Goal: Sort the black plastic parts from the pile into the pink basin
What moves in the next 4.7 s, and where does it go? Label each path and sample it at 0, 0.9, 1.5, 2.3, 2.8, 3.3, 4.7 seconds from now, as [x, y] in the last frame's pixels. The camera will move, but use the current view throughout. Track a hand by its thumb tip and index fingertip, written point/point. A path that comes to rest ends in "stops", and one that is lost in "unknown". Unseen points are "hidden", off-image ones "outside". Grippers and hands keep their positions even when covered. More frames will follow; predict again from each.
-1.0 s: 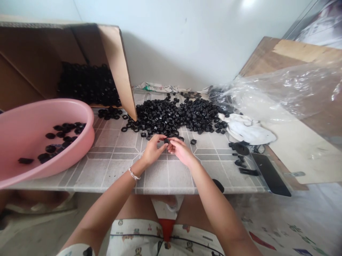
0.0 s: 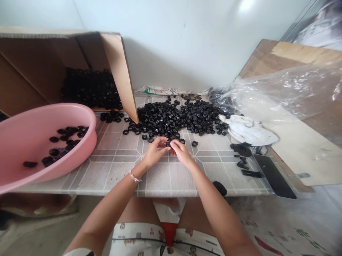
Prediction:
left hand: [170, 148]/[168, 141] [172, 150]/[168, 142] [171, 147]/[169, 143] [170, 150]/[170, 148] [166, 144]/[167, 140] unknown
right hand: [170, 142]/[170, 148] [170, 143]/[172, 151] [170, 145]/[167, 144] [170, 145]/[170, 150] [184, 137]/[179, 145] [186, 137]/[182, 144] [189, 139]/[187, 136]

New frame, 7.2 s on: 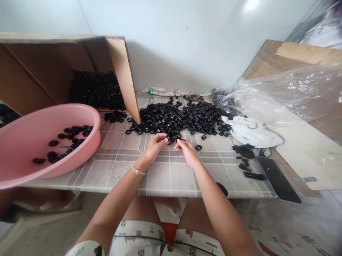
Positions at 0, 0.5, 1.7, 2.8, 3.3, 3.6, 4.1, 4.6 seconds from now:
black plastic ring: [168, 139] [171, 140] [172, 144] [172, 141] [85, 123] hidden hidden hidden
black plastic ring: hidden hidden hidden hidden hidden hidden [156, 140] [166, 136]
left hand: [170, 140]/[167, 137] [171, 141]/[169, 138] [172, 139]/[171, 150] [175, 145]/[173, 146] [93, 128]/[83, 124] [76, 139]/[65, 131] [158, 143]/[159, 141] [167, 135]/[168, 136]
right hand: [178, 140]/[176, 146] [180, 139]/[179, 147] [173, 145]/[172, 144] [180, 139]/[175, 146] [189, 135]/[188, 140] [183, 139]/[183, 142] [196, 138]/[194, 137] [201, 141]/[205, 132]

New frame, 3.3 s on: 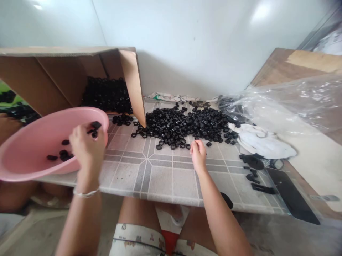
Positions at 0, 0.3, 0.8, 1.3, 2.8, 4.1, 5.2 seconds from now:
black plastic ring: hidden hidden [160, 144] [170, 141] [176, 147] [175, 143] [178, 148]
left hand: [102, 130]/[94, 126] [86, 140]/[78, 132] [162, 148]/[163, 146] [171, 140]/[172, 141] [177, 149]/[177, 145] [174, 144]/[173, 142] [178, 146]/[176, 153]
right hand: [193, 141]/[192, 146] [187, 145]/[187, 148] [201, 144]/[199, 143] [206, 148]/[210, 139] [177, 149]/[178, 147] [187, 143]/[183, 151] [180, 150]/[178, 152]

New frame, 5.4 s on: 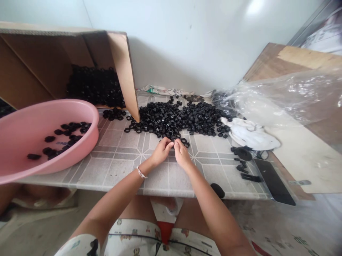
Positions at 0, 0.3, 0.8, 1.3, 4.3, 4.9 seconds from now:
right hand: [176, 142]/[173, 147] [175, 141]/[173, 147] [174, 142]/[173, 146] [177, 139]/[172, 146] [180, 138]/[181, 134] [175, 141]/[176, 138]

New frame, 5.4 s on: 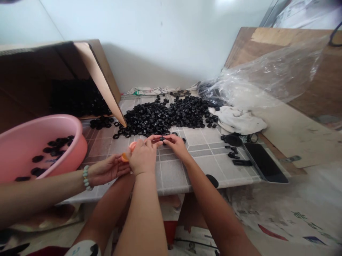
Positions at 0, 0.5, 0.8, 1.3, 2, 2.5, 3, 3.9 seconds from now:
right hand: [164, 141]/[163, 139] [164, 140]/[163, 139] [165, 141]/[164, 139] [170, 133]/[167, 140] [170, 132]/[167, 140] [172, 131]/[168, 140] [170, 133]/[168, 141] [165, 139]/[164, 144]

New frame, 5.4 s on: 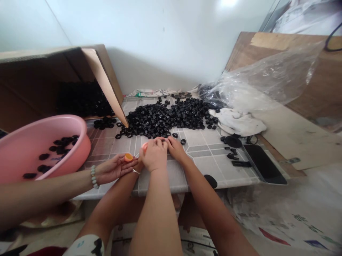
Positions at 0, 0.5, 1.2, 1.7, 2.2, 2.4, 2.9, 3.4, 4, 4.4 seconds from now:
black plastic ring: hidden [163, 138] [163, 136] [162, 136] [163, 139] [164, 139] [86, 140] [55, 157] hidden hidden
left hand: [127, 157]/[133, 156] [144, 145]/[145, 145] [165, 139]/[164, 134] [164, 139]/[161, 137] [164, 142]/[162, 139] [164, 143]/[162, 138] [90, 146]/[84, 136] [62, 156]/[61, 149] [150, 145]/[152, 138] [152, 143]/[154, 138]
right hand: [165, 141]/[166, 145] [164, 136]/[165, 141] [164, 136]/[163, 138] [163, 136]/[162, 137] [165, 137]/[163, 143] [164, 137]/[162, 143] [166, 141]/[164, 148] [163, 146]/[163, 152] [183, 141]/[181, 144] [200, 177]/[201, 170]

